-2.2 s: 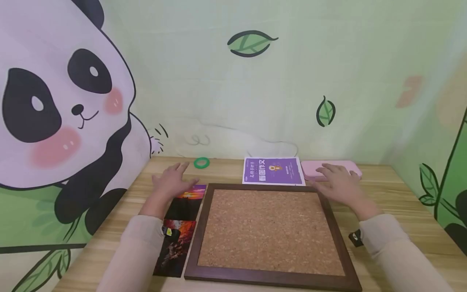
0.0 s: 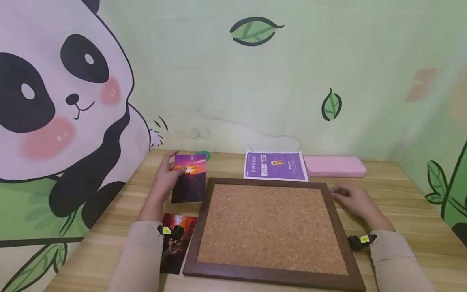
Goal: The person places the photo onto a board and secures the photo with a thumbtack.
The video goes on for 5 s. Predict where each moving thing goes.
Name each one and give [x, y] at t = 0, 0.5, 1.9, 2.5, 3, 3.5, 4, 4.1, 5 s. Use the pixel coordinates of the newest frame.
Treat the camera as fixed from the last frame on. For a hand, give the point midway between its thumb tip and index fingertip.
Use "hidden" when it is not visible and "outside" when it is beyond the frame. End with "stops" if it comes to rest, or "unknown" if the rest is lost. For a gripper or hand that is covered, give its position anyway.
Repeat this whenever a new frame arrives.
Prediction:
purple sunset photo: [190, 178] [215, 180] [233, 207] [233, 211] stops
small metal thumbtack: [331, 191] [332, 184] [240, 175] [236, 186] [235, 193] stops
left hand: [184, 159] [205, 159] [225, 186] [225, 190] stops
right hand: [321, 190] [321, 179] [236, 172] [233, 184] stops

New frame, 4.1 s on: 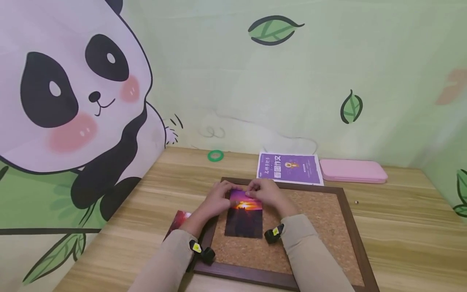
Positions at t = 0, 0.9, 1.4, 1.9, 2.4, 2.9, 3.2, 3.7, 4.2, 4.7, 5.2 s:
red autumn forest photo: [180, 221] [180, 221] [180, 221] [180, 221] [180, 221] [180, 221] [180, 221] [180, 221] [189, 233] [194, 210] [194, 211]
left hand: [237, 192] [237, 192] [237, 192] [237, 191] [237, 191] [237, 191] [237, 191] [217, 193] [196, 203] [196, 186] [193, 193]

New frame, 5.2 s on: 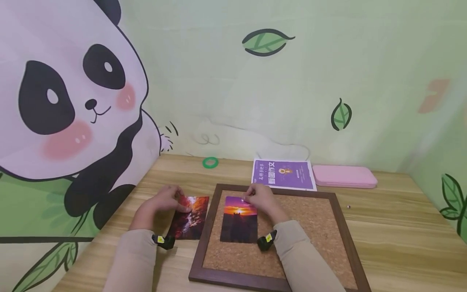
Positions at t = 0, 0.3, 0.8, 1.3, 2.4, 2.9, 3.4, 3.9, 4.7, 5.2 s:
red autumn forest photo: [189, 217] [189, 218] [189, 218] [190, 218] [194, 214] [219, 220] [293, 212] [298, 217] [298, 217] [297, 222]
left hand: [188, 199] [188, 200] [188, 199] [187, 198] [189, 189] [210, 193] [260, 187] [270, 195] [269, 193] [269, 197]
right hand: [242, 193] [242, 193] [239, 190] [234, 188] [307, 181] [345, 191] [340, 197] [338, 198] stops

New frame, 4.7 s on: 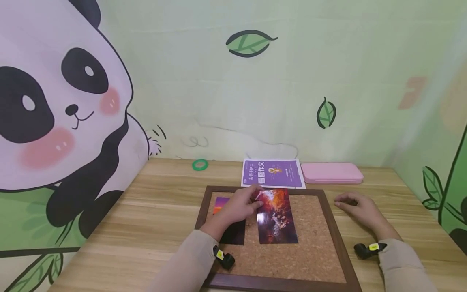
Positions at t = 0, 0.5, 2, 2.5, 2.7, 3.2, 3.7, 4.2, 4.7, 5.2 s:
red autumn forest photo: [276, 216] [276, 221] [274, 224] stops
small metal thumbtack: [335, 203] [335, 203] [337, 200] [303, 182] [283, 181] [271, 202] stops
left hand: [259, 193] [259, 197] [261, 203] stops
right hand: [325, 196] [324, 196] [326, 193] [296, 179] [277, 179] [265, 198] stops

